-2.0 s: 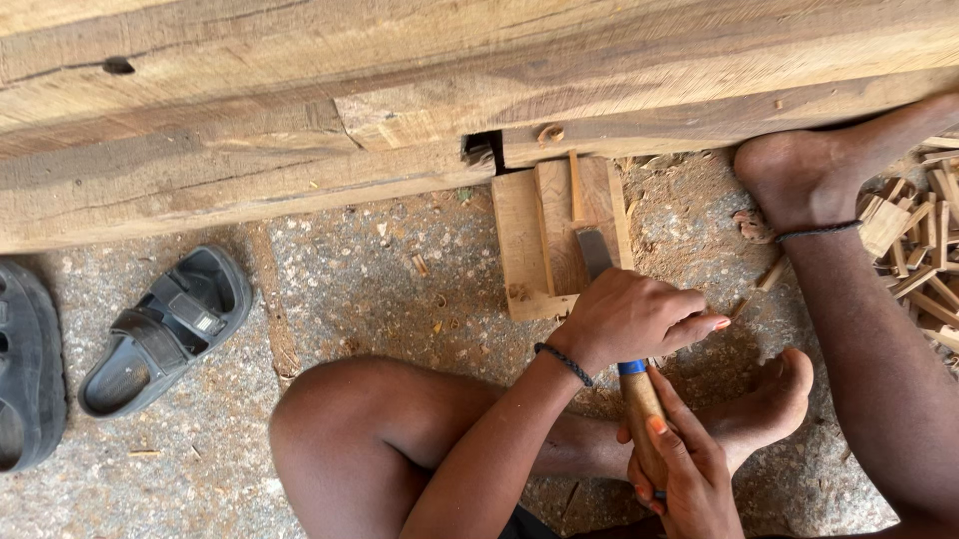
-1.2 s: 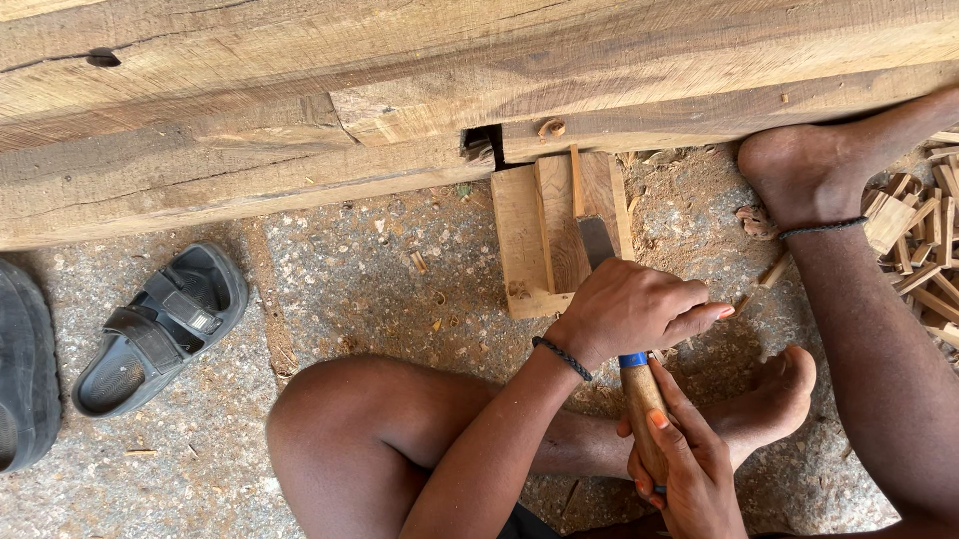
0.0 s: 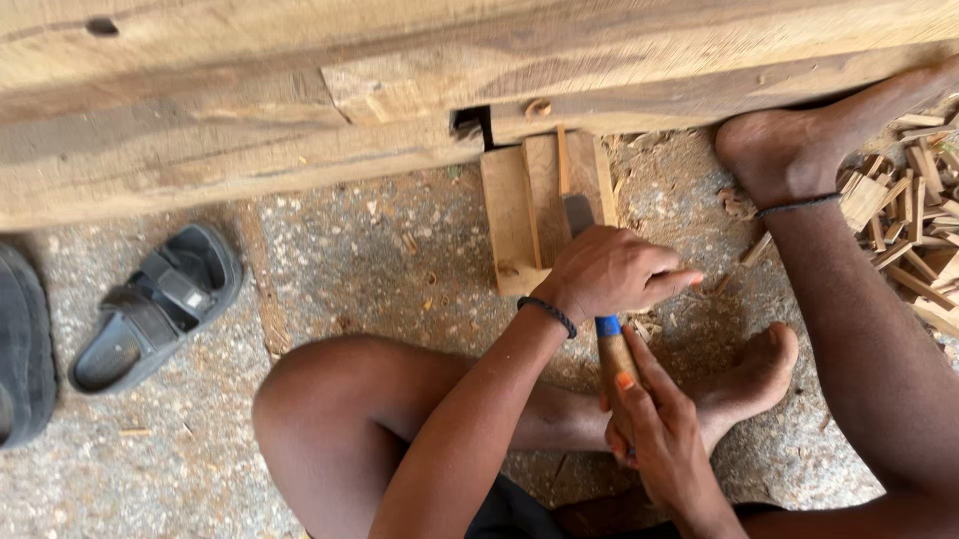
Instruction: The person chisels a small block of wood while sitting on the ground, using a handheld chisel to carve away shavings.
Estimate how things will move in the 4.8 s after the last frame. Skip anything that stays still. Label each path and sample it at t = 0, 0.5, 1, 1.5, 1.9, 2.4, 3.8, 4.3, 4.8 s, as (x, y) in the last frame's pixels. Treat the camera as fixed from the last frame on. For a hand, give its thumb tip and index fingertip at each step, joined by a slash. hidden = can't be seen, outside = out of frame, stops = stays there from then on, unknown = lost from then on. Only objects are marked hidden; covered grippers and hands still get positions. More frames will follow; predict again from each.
chisel with wooden handle and blue band: (605, 317) (610, 317) (596, 299) (592, 234) (623, 251) (650, 319) (625, 320) (600, 312) (585, 244)
left hand: (689, 283)/(641, 290) (691, 278)/(652, 289) (681, 261)/(644, 264) (683, 207)/(637, 209) (718, 226)/(688, 217) (738, 312)/(681, 306) (710, 307)/(656, 303) (681, 284)/(657, 286) (673, 208)/(650, 198)
right hand: (629, 381)/(632, 331) (634, 382)/(638, 333) (611, 358)/(622, 316) (602, 289)/(613, 252) (636, 301)/(639, 258) (677, 375)/(672, 337) (652, 371)/(645, 330) (615, 370)/(617, 330) (598, 286)/(607, 243)

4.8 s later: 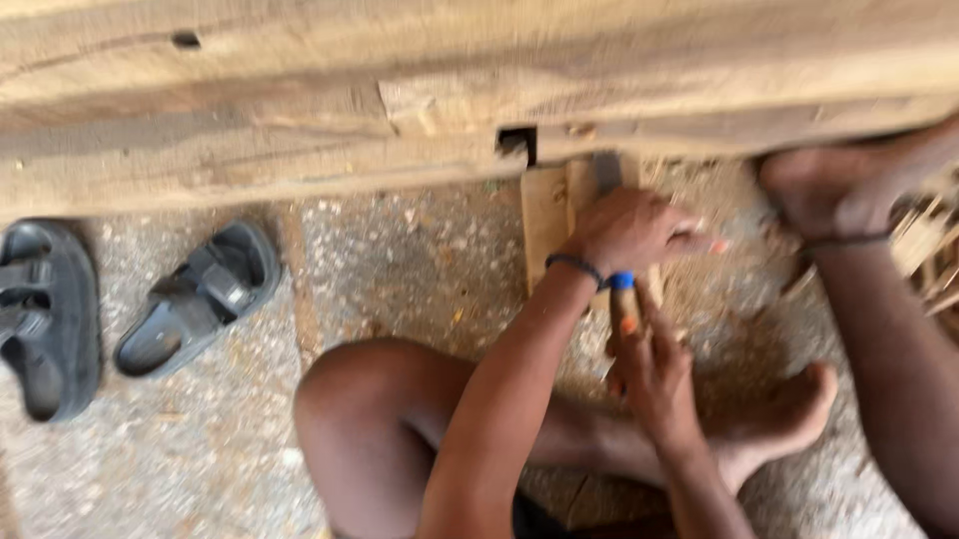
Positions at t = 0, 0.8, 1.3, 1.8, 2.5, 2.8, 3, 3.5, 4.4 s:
chisel with wooden handle and blue band: (620, 274) (782, 289) (841, 294) (900, 310) (745, 297) (748, 305) (753, 306) (678, 319) (653, 360)
thin wooden stick: (618, 198) (618, 198) hidden hidden (584, 183) (582, 181) (580, 179) (583, 183) (590, 186)
left hand: (714, 245)/(689, 232) (623, 194)/(609, 188) (659, 190)/(659, 219) (663, 187)/(659, 216) (593, 161)/(573, 174) (582, 152)/(560, 161) (572, 184)/(555, 172) (586, 220)/(560, 188) (737, 358)/(685, 336)
right hand: (634, 319)/(644, 276) (784, 353)/(791, 306) (839, 358)/(849, 317) (885, 377)/(901, 327) (746, 372)/(759, 322) (747, 373)/(761, 324) (752, 376)/(766, 329) (693, 387)/(699, 342) (681, 416)/(672, 365)

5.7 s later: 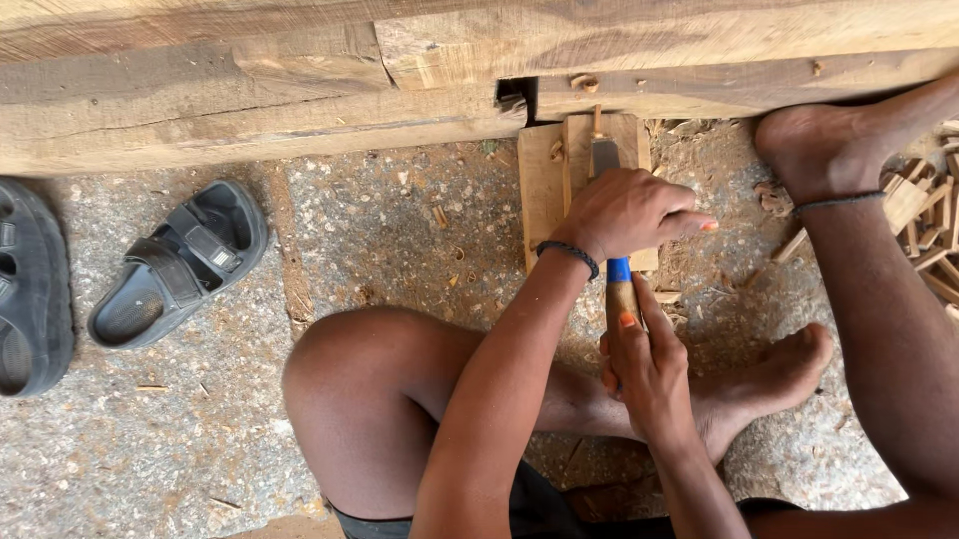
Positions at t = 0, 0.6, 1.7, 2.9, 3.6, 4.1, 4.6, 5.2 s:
chisel with wooden handle and blue band: (617, 262) (616, 235) (691, 297) (646, 317) (622, 286) (626, 246) (623, 235) (783, 253)
thin wooden stick: (598, 126) hidden (597, 159) (605, 150) (605, 150) hidden hidden (590, 147)
left hand: (706, 231)/(665, 230) (701, 192)/(676, 188) (596, 195)/(575, 175) (732, 302)/(682, 291) (704, 251)/(681, 250) (716, 216)/(689, 211) (712, 200)/(677, 198) (602, 200)/(583, 160)
right hand: (634, 323)/(638, 281) (628, 286)/(634, 248) (712, 363)/(709, 321) (675, 373)/(664, 329) (642, 338)/(640, 302) (643, 300)/(638, 267) (632, 286)/(631, 252) (790, 318)/(785, 270)

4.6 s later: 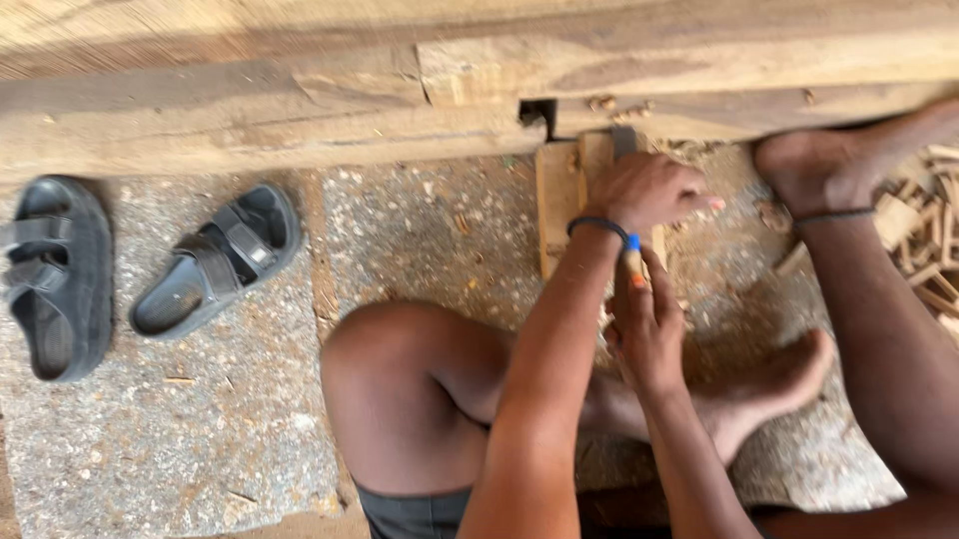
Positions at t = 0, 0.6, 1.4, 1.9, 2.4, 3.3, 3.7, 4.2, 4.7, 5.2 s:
chisel with wooden handle and blue band: (632, 237) (784, 246) (702, 294) (663, 319) (660, 312) (637, 254) (629, 246) (672, 274) (714, 294) (665, 311)
thin wooden stick: hidden (602, 154) (613, 157) (619, 164) (619, 164) hidden hidden (603, 157) (614, 159) (615, 155)
left hand: (717, 205)/(683, 204) (613, 202)/(595, 165) (611, 190)/(586, 172) (747, 299)/(726, 271) (746, 285)/(695, 285) (722, 229)/(677, 227) (706, 212)/(685, 197) (609, 212)/(598, 169) (605, 200)/(584, 172) (739, 285)/(712, 273)
right hand: (642, 281)/(640, 251) (792, 306)/(786, 264) (729, 350)/(719, 315) (698, 364)/(685, 328) (696, 354)/(679, 320) (658, 294)/(651, 266) (647, 283)/(644, 250) (708, 321)/(697, 288) (740, 350)/(728, 319) (696, 364)/(683, 326)

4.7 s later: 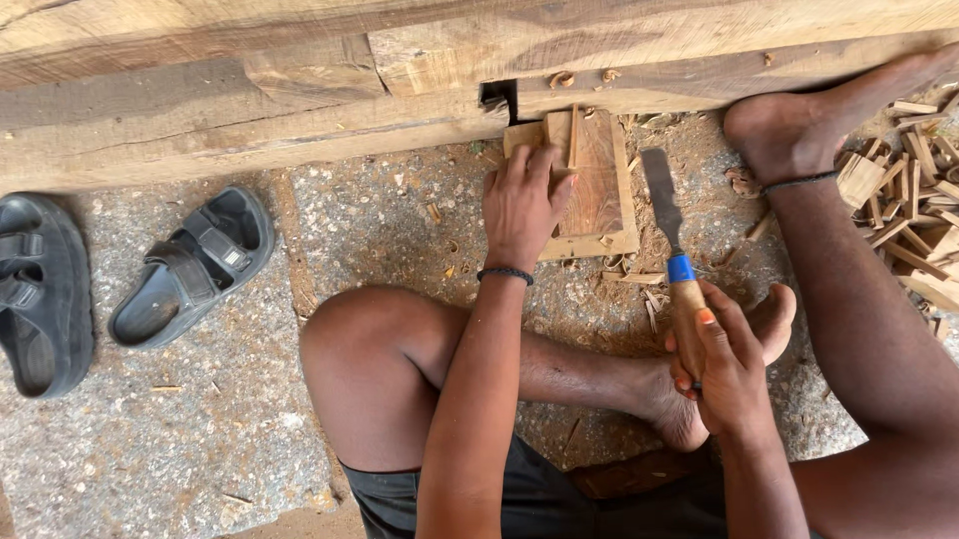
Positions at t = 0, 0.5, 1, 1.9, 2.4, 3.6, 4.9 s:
chisel with wooden handle and blue band: (677, 262) (632, 282) (613, 276) (594, 238) (599, 231) (607, 281) (609, 229)
left hand: (569, 180)/(548, 154) (698, 250)/(674, 242) (662, 226)/(644, 237) (641, 187)/(635, 187) (655, 188)/(639, 183) (669, 249)/(650, 254) (679, 169)/(664, 176)
right hand: (704, 313)/(693, 285) (663, 330)/(651, 296) (642, 322)/(630, 298) (613, 286)/(606, 260) (616, 266)/(613, 245) (626, 323)/(619, 298) (621, 267)/(619, 249)

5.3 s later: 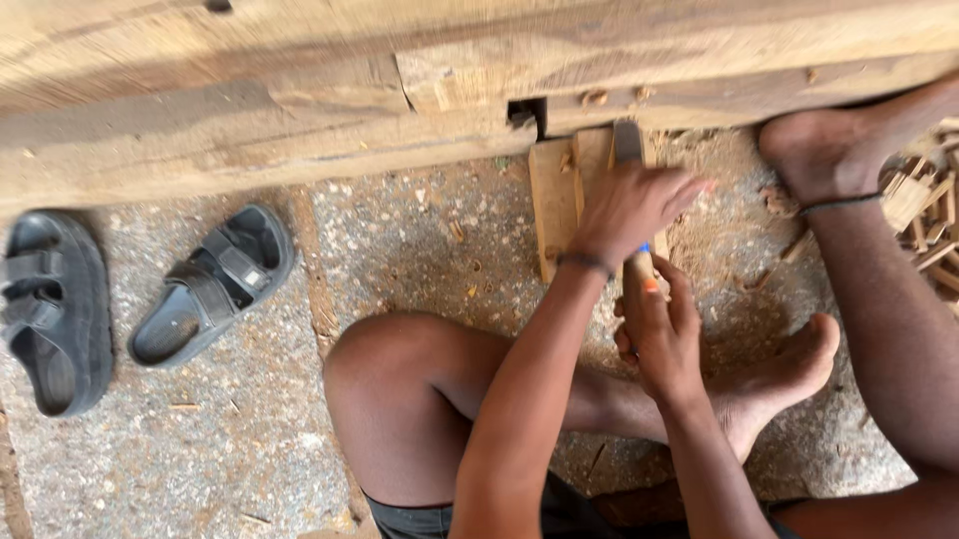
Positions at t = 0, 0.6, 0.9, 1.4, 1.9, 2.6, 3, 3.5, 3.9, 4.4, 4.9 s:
chisel with wooden handle and blue band: (637, 243) (664, 251) (636, 226) (793, 229) (894, 249) outside outside outside outside outside (759, 297)
thin wooden stick: (599, 154) (604, 157) (597, 160) (460, 184) (408, 207) (407, 227) (407, 239) stops
thin wooden stick: hidden hidden hidden hidden hidden hidden hidden outside outside (660, 225) (600, 169)
left hand: (703, 193)/(672, 203) (616, 186)/(581, 168) (607, 181)/(585, 175) (494, 202)/(477, 192) (432, 228)/(410, 235) (451, 197)/(443, 191) (837, 257)/(831, 248) outside outside (655, 225)/(670, 213) (604, 216)/(611, 170)
right hand: (659, 287)/(652, 261) (693, 299)/(679, 285) (666, 273)/(657, 259) (796, 289)/(778, 281) (886, 311)/(861, 305) outside outside outside outside outside (745, 348)/(778, 328)

